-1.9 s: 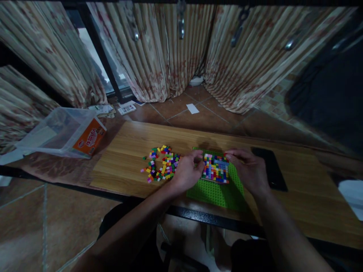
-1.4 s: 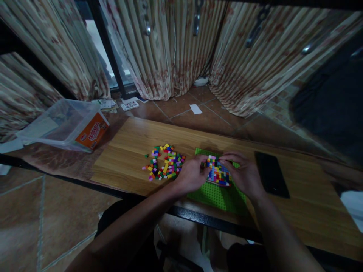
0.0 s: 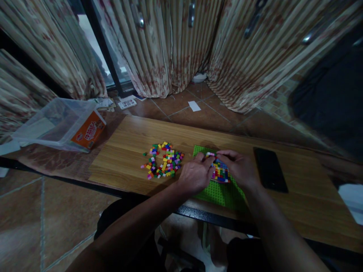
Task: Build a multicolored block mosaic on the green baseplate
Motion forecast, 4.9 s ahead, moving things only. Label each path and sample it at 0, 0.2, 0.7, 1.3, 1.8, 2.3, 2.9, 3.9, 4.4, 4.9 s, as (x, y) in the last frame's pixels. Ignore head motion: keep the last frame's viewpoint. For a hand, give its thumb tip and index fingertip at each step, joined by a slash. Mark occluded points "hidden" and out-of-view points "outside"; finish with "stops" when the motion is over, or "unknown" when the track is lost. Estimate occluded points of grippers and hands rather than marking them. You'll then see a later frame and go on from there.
left hand: (214, 168)/(214, 158) (214, 168)/(215, 158) (212, 167)/(215, 158) (211, 168)/(215, 158) (212, 169)/(214, 158) (211, 167)/(215, 158) (211, 167)/(217, 158) (211, 169)/(215, 159) (180, 151)/(186, 150) (178, 156)/(180, 157)
right hand: (217, 155)/(216, 154) (217, 155)/(216, 155) (218, 154)/(218, 153) (217, 153)/(217, 153) (216, 155)/(217, 153) (217, 155)/(217, 153) (218, 155)/(218, 153) (218, 156)/(215, 152) (228, 150)/(224, 150) (227, 152)/(225, 152)

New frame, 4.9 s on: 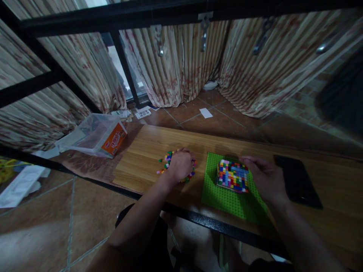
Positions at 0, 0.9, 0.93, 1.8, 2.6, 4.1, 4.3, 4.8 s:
left hand: (192, 162)/(194, 163) (228, 164)/(229, 164) (229, 165)/(230, 164) (228, 165)/(228, 162) (195, 159)/(200, 158) (230, 166)/(231, 166) (229, 166)/(230, 166) (227, 167)/(228, 167)
right hand: (243, 159)/(241, 159) (240, 159)/(235, 159) (240, 159)/(235, 159) (232, 161)/(229, 159) (237, 159)/(234, 159) (235, 163)/(231, 159) (235, 165)/(231, 160) (233, 166)/(229, 160)

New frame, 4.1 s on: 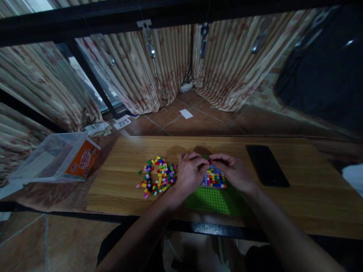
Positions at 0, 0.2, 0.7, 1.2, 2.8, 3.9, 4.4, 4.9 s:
small red brick: hidden hidden hidden hidden hidden (188, 165) (198, 168) (194, 165)
left hand: (207, 166)/(209, 165) (207, 166)/(208, 165) (205, 167)/(206, 167) (204, 167)/(206, 168) (151, 163)/(156, 159) (186, 167)/(190, 166) (196, 170)/(199, 164) (193, 167)/(198, 168)
right hand: (211, 162)/(208, 159) (211, 164)/(208, 159) (210, 165)/(207, 159) (210, 165)/(206, 160) (223, 155)/(225, 155) (207, 162)/(205, 158) (203, 169)/(197, 166) (219, 157)/(215, 153)

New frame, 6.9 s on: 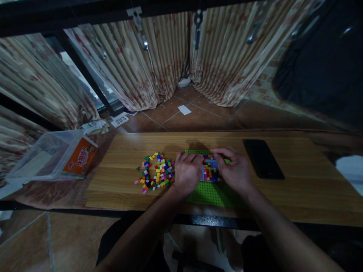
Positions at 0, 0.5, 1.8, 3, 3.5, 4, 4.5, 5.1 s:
small red brick: hidden (214, 151) (199, 161) (198, 160) (200, 160) (202, 161) hidden hidden
left hand: (202, 161)/(203, 161) (202, 163)/(203, 161) (195, 166)/(202, 162) (197, 161)/(203, 167) (198, 164)/(203, 164) (199, 165)/(203, 163) (200, 165)/(203, 163) (201, 168)/(205, 164)
right hand: (216, 154)/(209, 153) (214, 153)/(211, 149) (204, 160)/(201, 160) (202, 163)/(199, 161) (204, 163)/(201, 160) (205, 162)/(203, 159) (205, 158)/(204, 156) (204, 158)/(202, 157)

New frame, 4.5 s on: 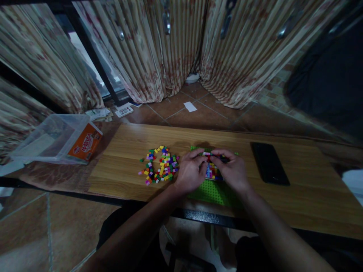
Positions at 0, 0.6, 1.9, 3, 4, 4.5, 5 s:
left hand: (205, 163)/(209, 160) (207, 165)/(210, 162) (201, 156)/(203, 156) (201, 162)/(208, 157) (203, 163)/(208, 157) (204, 164)/(207, 157) (187, 153)/(191, 150)

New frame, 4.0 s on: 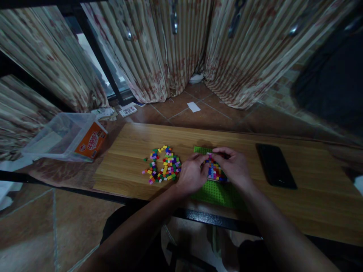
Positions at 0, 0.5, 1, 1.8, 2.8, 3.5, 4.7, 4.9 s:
left hand: (207, 164)/(211, 158) (208, 164)/(211, 157) (191, 153)/(195, 150) (177, 162)/(180, 159) (190, 158)/(195, 157) (206, 159)/(210, 154) (206, 157)/(208, 153) (201, 155)/(204, 151)
right hand: (212, 154)/(212, 152) (211, 153)/(210, 153) (214, 153)/(211, 153) (218, 151)/(215, 151) (218, 150)/(215, 151) (213, 155)/(211, 153) (211, 157)/(210, 155) (211, 157)/(209, 154)

